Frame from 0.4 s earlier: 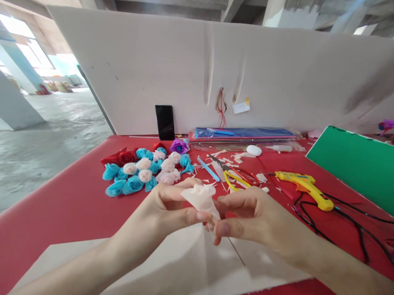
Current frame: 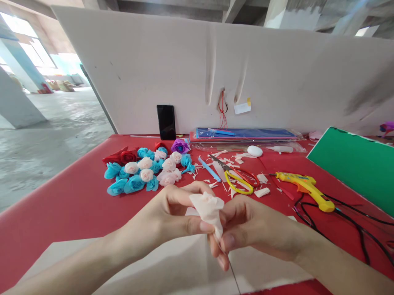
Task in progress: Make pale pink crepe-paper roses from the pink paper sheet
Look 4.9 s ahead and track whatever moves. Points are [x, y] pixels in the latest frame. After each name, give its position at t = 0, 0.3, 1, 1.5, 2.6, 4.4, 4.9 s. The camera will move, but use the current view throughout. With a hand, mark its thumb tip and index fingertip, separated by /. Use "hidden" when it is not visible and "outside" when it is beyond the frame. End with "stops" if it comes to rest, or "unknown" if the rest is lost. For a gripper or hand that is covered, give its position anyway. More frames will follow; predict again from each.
pale pink paper rose on wire stem: [209, 209] [219, 196] [207, 205] [212, 212] [214, 261] [215, 204] [216, 209]
left hand: [226, 225]/[223, 236] [203, 185]/[206, 200] [194, 188]/[194, 220] [195, 196]/[204, 205] [217, 234]/[220, 255] [172, 219]/[201, 228] unknown
right hand: [215, 253]/[222, 256] [203, 225]/[210, 222] [199, 230]/[206, 228] [199, 226]/[198, 236] [215, 250]/[214, 253] [208, 238]/[204, 252] [213, 243]/[205, 270]

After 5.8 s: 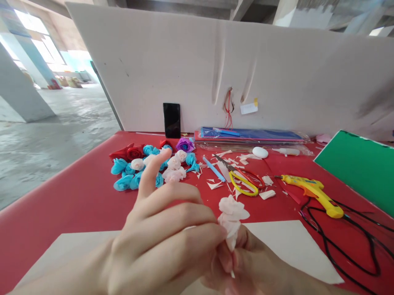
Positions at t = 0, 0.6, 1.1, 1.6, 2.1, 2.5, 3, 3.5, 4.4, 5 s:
pale pink paper rose on wire stem: [231, 216] [231, 221] [230, 219] [230, 217] [231, 218] [233, 217] [233, 219] [234, 229] [219, 233] [252, 223]
left hand: [194, 228]/[218, 241] [220, 211]/[227, 197] [235, 213]/[228, 198] [237, 208]/[232, 200] [245, 223]/[243, 221] [234, 224]/[244, 238] [230, 214]/[245, 226] [228, 220]/[250, 234] [243, 245]/[246, 215] [217, 193]/[228, 223]
right hand: [233, 260]/[238, 286] [232, 256]/[248, 272] [225, 256]/[227, 270] [227, 253]/[225, 275] [216, 247]/[218, 271] [209, 241]/[207, 255] [212, 256]/[217, 258] unknown

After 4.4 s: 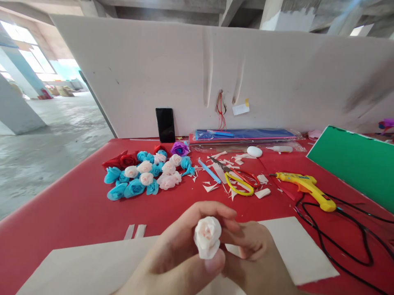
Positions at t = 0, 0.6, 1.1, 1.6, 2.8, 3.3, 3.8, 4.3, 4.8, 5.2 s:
pale pink paper rose on wire stem: [207, 237] [241, 224] [245, 250] [245, 276] [239, 261] [239, 228] [234, 232] [232, 236] [238, 258] [240, 281]
left hand: [228, 248]/[234, 217] [206, 197]/[216, 227] [242, 238]/[224, 247] [231, 248]/[230, 262] [223, 236]/[222, 257] [233, 224]/[226, 235] [223, 220]/[222, 231] [230, 229]/[220, 248] [225, 218]/[225, 235] [227, 232]/[226, 243]
right hand: [187, 264]/[188, 269] [215, 226]/[208, 247] [224, 243]/[215, 244] [232, 251]/[226, 259] [218, 263]/[223, 273] [224, 243]/[234, 270] [228, 263]/[220, 280] [215, 270]/[219, 280] [221, 257]/[226, 267] [228, 260]/[224, 264]

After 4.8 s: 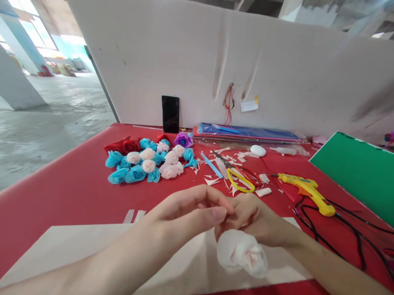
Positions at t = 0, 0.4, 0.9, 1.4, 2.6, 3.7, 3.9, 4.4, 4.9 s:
pale pink paper rose on wire stem: [243, 252] [245, 274] [234, 277] [236, 268] [235, 220] [240, 218] [240, 222] [239, 224] [237, 235]
left hand: [235, 211]/[233, 227] [235, 225]/[230, 235] [247, 250]/[227, 269] [239, 226]/[242, 245] [228, 206]/[220, 223] [235, 212]/[228, 226] [239, 209]/[230, 226] [230, 204]/[231, 217] [233, 209]/[233, 229]
right hand: [226, 249]/[229, 259] [234, 253]/[227, 256] [231, 251]/[223, 258] [226, 248]/[223, 260] [212, 236]/[221, 236] [220, 242]/[217, 242] [217, 247]/[217, 244] [216, 241]/[228, 258] [219, 245]/[224, 266]

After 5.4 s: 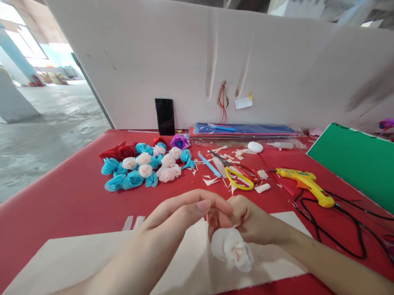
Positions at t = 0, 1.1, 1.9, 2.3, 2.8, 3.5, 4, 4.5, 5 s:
pale pink paper rose on wire stem: [233, 248] [227, 206] [219, 194] [215, 197] [216, 195] [214, 208] [209, 196] [214, 201] [217, 192]
left hand: [214, 195]/[227, 222] [222, 200]/[218, 222] [226, 188]/[222, 201] [220, 204]/[226, 232] [220, 200]/[223, 234] [221, 220]/[220, 273] [223, 202]/[219, 254] [224, 208]/[232, 242] [218, 201]/[232, 221]
right hand: [216, 247]/[243, 259] [210, 245]/[205, 240] [202, 227]/[202, 235] [200, 219]/[193, 239] [209, 215]/[202, 247] [222, 248]/[216, 281] [198, 223]/[194, 254] [219, 245]/[217, 262] [210, 210]/[201, 223]

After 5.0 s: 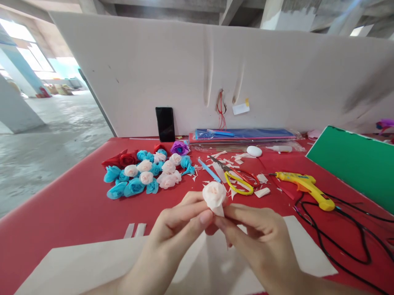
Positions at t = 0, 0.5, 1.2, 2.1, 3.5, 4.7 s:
pale pink paper rose on wire stem: [214, 197] [208, 214] [203, 205] [209, 204] [204, 210] [224, 276]
right hand: [208, 215]/[199, 229] [220, 224]/[211, 223] [208, 231]/[212, 288] [208, 230]/[202, 262] [211, 231]/[214, 289] [219, 263]/[240, 279]

